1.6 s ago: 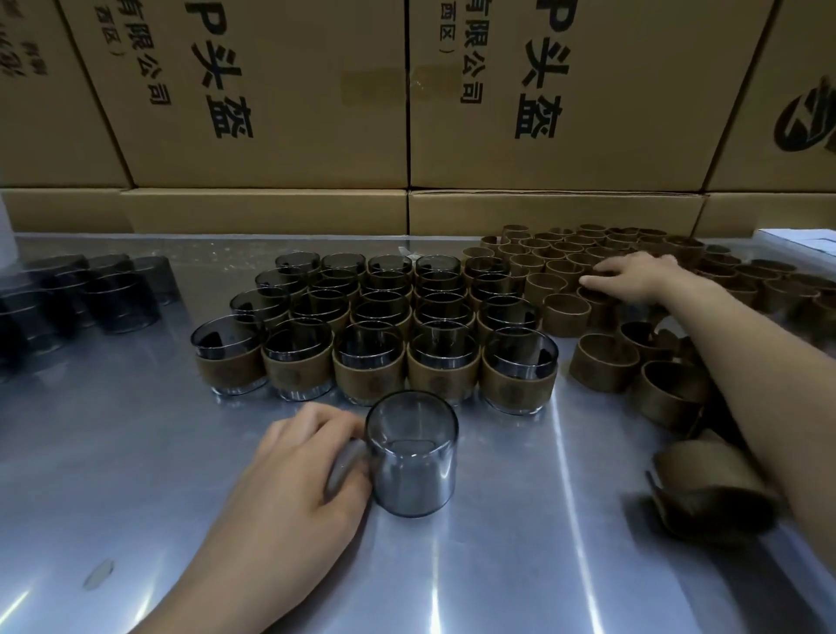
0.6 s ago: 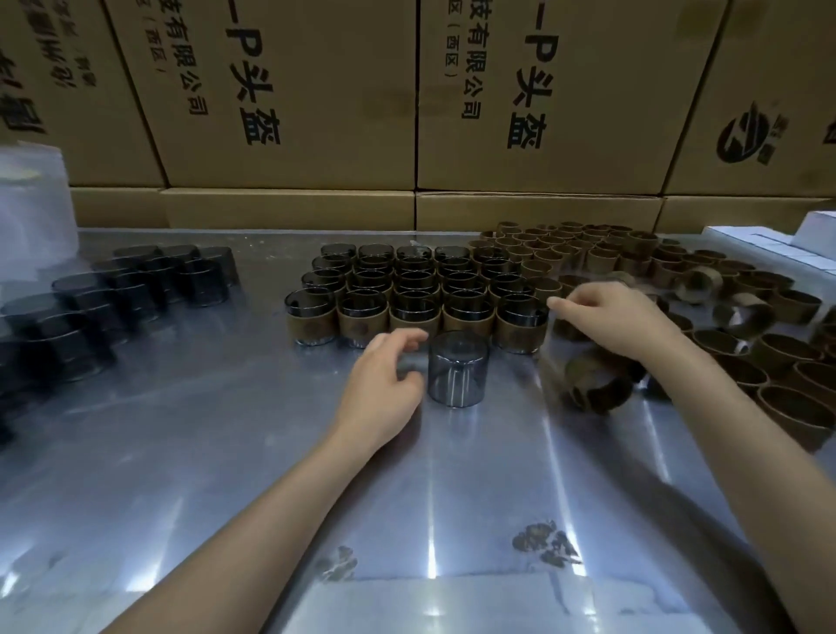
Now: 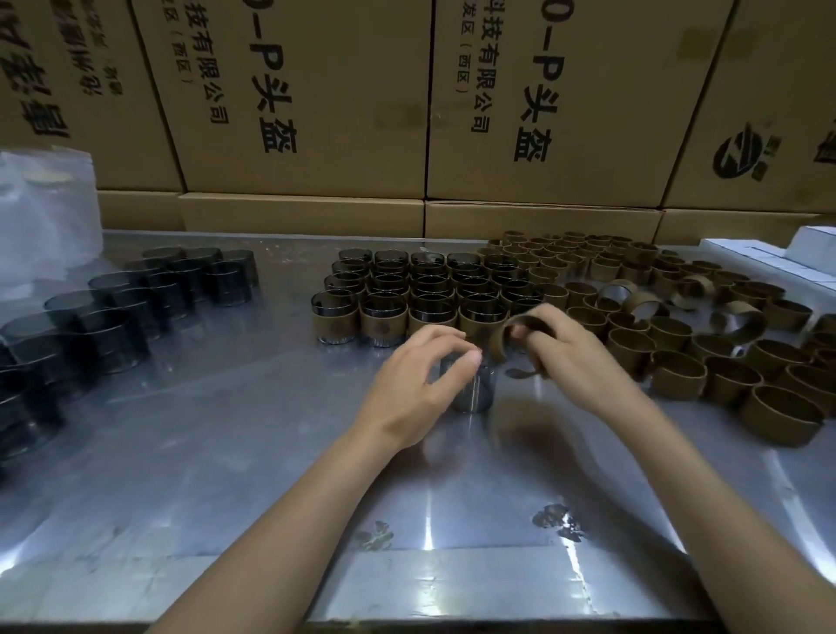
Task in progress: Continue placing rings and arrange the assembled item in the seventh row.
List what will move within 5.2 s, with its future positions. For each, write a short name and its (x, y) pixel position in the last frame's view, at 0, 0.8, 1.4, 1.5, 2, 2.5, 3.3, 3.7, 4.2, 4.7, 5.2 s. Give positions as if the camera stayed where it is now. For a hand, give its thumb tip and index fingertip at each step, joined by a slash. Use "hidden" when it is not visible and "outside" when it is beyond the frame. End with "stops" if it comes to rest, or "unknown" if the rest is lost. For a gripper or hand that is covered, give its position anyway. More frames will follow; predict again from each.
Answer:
smoky glass cup: (473, 384) (473, 384) (456, 376) (459, 376) (470, 359) (466, 359) (477, 349) (476, 354) (449, 374) (369, 349) (326, 338)
brown ring sleeve: (520, 346) (473, 344) (458, 340) (461, 340) (472, 332) (467, 341) (477, 355) (476, 353) (446, 375) (370, 355) (329, 343)
left hand: (477, 352)/(481, 352) (459, 336)/(463, 359) (439, 331)/(440, 328) (448, 326)/(454, 323) (445, 313)/(467, 327) (440, 323)/(461, 329) (457, 329)/(485, 336) (431, 290)/(484, 330) (483, 390)/(441, 373) (390, 360)/(354, 299) (342, 351)/(300, 304)
right hand: (520, 328)/(509, 335) (483, 322)/(459, 344) (451, 340)/(455, 323) (456, 342)/(462, 324) (471, 324)/(482, 303) (480, 321)/(470, 312) (509, 348)/(459, 341) (513, 308)/(456, 332) (455, 364)/(453, 366) (519, 335)/(546, 305) (511, 355)/(542, 313)

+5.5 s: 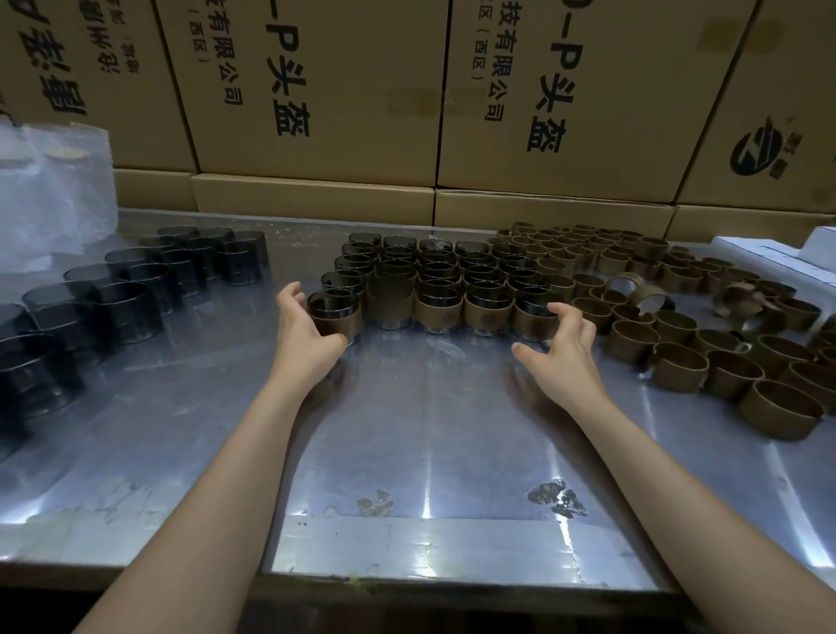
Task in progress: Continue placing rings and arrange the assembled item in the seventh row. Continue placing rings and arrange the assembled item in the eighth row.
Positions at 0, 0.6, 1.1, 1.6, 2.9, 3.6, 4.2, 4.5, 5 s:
smoky glass cup: (240, 261) (240, 261) (240, 261) (233, 266) (456, 341) (464, 354) (475, 366) stops
brown ring sleeve: (632, 342) (632, 342) (632, 342) (632, 342) (632, 342) (632, 342) (633, 341) (536, 298) (493, 318)
left hand: (340, 336)/(300, 282) (283, 303)/(277, 287) (275, 291)/(249, 270) (271, 298)/(249, 305) (443, 319)/(459, 310) (436, 315)/(450, 344) (449, 312)/(458, 349) (461, 313)/(472, 316) (472, 306)/(484, 322)
right hand: (514, 343)/(547, 302) (500, 357)/(496, 360) (498, 350)/(498, 358) (499, 349)/(498, 357) (459, 370)/(468, 338) (486, 339)/(480, 322) (590, 338)/(586, 319) (517, 302)/(520, 281) (477, 345)/(488, 285)

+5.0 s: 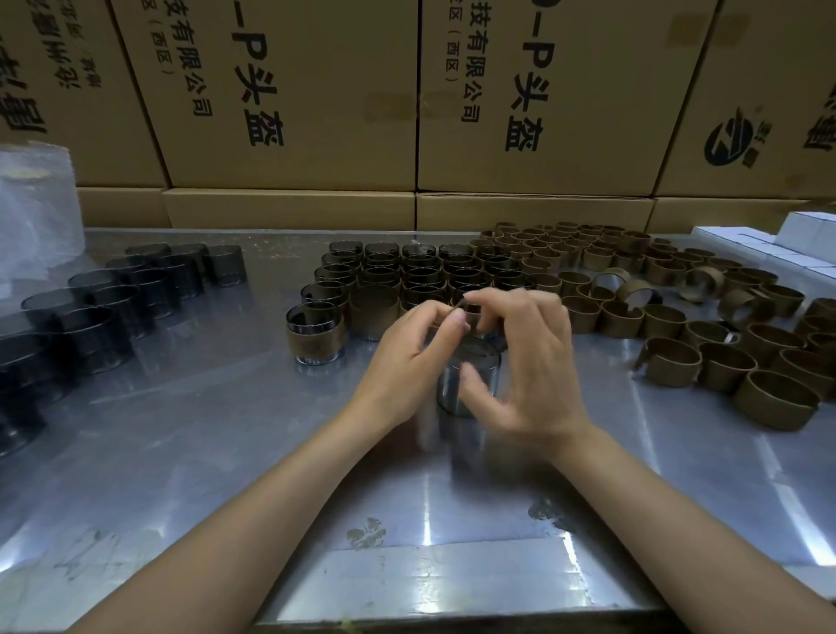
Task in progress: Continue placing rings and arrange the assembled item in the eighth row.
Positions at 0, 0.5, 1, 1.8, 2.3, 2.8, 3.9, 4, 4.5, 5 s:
smoky glass cup: (466, 379) (466, 379) (455, 367) (470, 359) (476, 357) (480, 360) (478, 351) (482, 357) (469, 370) (450, 365)
brown ring sleeve: (481, 325) (469, 343) (459, 335) (473, 330) (477, 334) (479, 333) (478, 347) (482, 350) (469, 354) (450, 372)
left hand: (459, 314)/(472, 330) (451, 323)/(468, 337) (443, 309)/(467, 316) (459, 304)/(483, 316) (452, 315)/(491, 328) (448, 311)/(486, 324) (463, 333)/(479, 328) (463, 334)/(487, 327) (410, 272)/(475, 313) (471, 366)/(438, 364)
right hand: (467, 355)/(474, 291) (484, 328)/(463, 325) (463, 337)/(453, 313) (474, 328)/(465, 317) (488, 323)/(484, 303) (494, 316)/(493, 297) (508, 332)/(453, 329) (508, 334)/(450, 330) (512, 292)/(445, 339) (482, 319)/(463, 356)

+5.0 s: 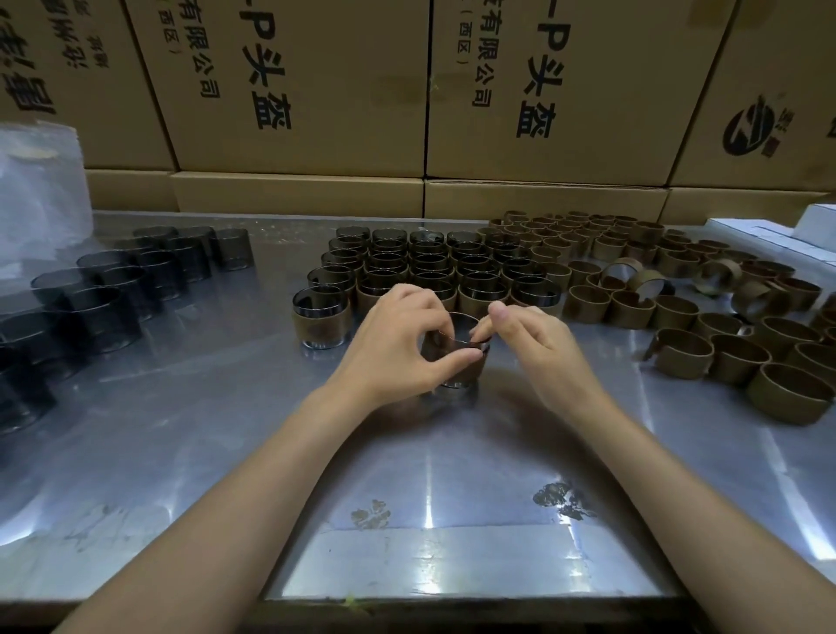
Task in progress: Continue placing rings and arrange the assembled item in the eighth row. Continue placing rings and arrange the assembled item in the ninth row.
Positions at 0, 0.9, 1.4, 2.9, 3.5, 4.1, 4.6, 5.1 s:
smoky glass cup: (457, 350) (380, 325) stops
brown ring sleeve: (457, 357) (383, 332) (381, 332) stops
smoky glass cup: (234, 248) (234, 248) (234, 248) (234, 248) (234, 248) (230, 268) (253, 349) (446, 362)
left hand: (478, 352)/(445, 350) (381, 320)/(381, 315) (396, 305)/(374, 265) (260, 256)/(264, 256) (266, 264)/(248, 253) (265, 295)/(250, 303) (304, 415)/(299, 380) (416, 359)/(455, 356)
right hand: (491, 304)/(471, 341) (499, 307)/(477, 324) (484, 320)/(466, 338) (447, 349)/(442, 342) (439, 366)/(439, 371) (443, 362)/(442, 371) (444, 361)/(444, 370) (455, 344)/(439, 338)

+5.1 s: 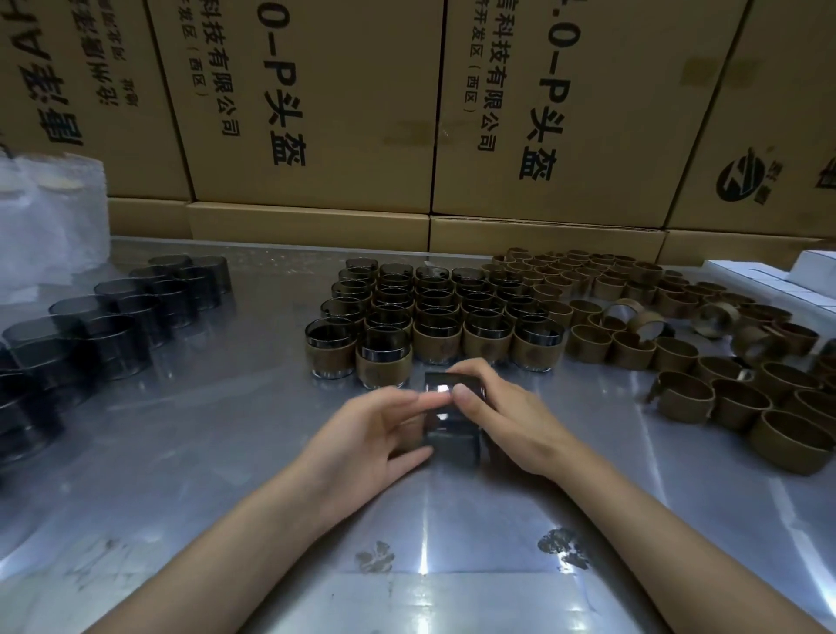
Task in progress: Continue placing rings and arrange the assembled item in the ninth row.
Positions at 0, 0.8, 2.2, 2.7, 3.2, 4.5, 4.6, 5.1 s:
smoky glass cup: (453, 404) (484, 380) (474, 393) (474, 393) (482, 389) (469, 371) (471, 368) (488, 359)
brown ring sleeve: (684, 397) (684, 397) (485, 352) (479, 360) (485, 355) (473, 349) (478, 347) (491, 344)
left hand: (423, 400)/(461, 396) (447, 373)/(460, 361) (455, 333)/(483, 343) (459, 349)/(482, 347) (479, 355)/(495, 349) (449, 338)/(459, 346) (451, 340)/(459, 342) (464, 337)/(483, 351)
right hand: (461, 385)/(444, 375) (457, 371)/(486, 356) (473, 375)/(473, 348) (467, 373)/(469, 332) (497, 346)/(480, 332) (493, 352)/(487, 333) (488, 352)/(494, 326) (512, 348)/(475, 352)

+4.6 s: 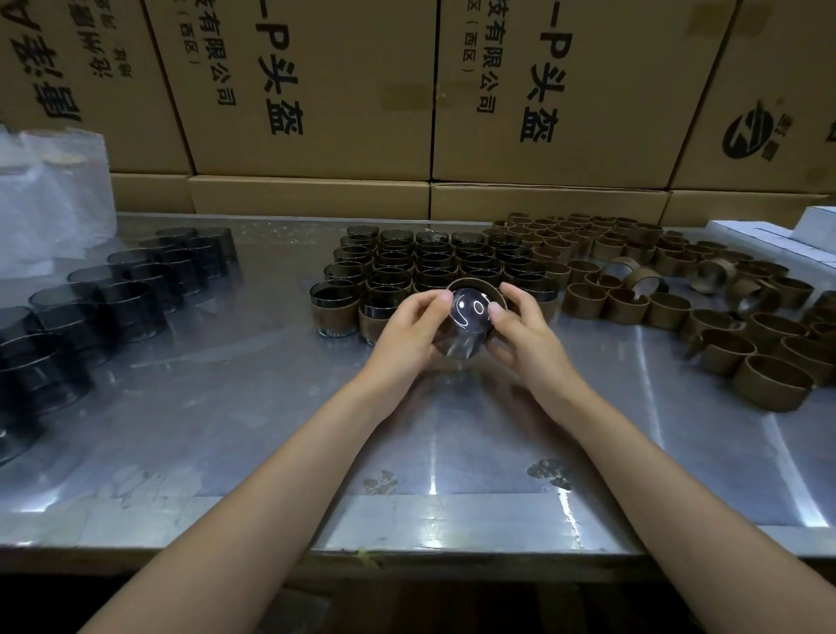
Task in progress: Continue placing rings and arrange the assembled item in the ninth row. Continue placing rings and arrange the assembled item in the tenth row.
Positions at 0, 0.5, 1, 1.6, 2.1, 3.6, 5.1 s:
smoky glass cup: (468, 320) (482, 308) (493, 309) (492, 307) (456, 338) (437, 321) (437, 321)
brown ring sleeve: (474, 301) (484, 295) (490, 313) (490, 311) (456, 345) (436, 330) (436, 330)
left hand: (448, 293)/(457, 297) (459, 287)/(478, 303) (460, 295)/(499, 306) (458, 300)/(494, 305) (441, 293)/(450, 320) (389, 329)/(361, 273) (423, 390)/(391, 314)
right hand: (484, 305)/(490, 282) (504, 297)/(471, 304) (545, 310)/(482, 304) (547, 293)/(468, 294) (462, 334)/(468, 324) (453, 313)/(482, 291) (466, 331)/(489, 313)

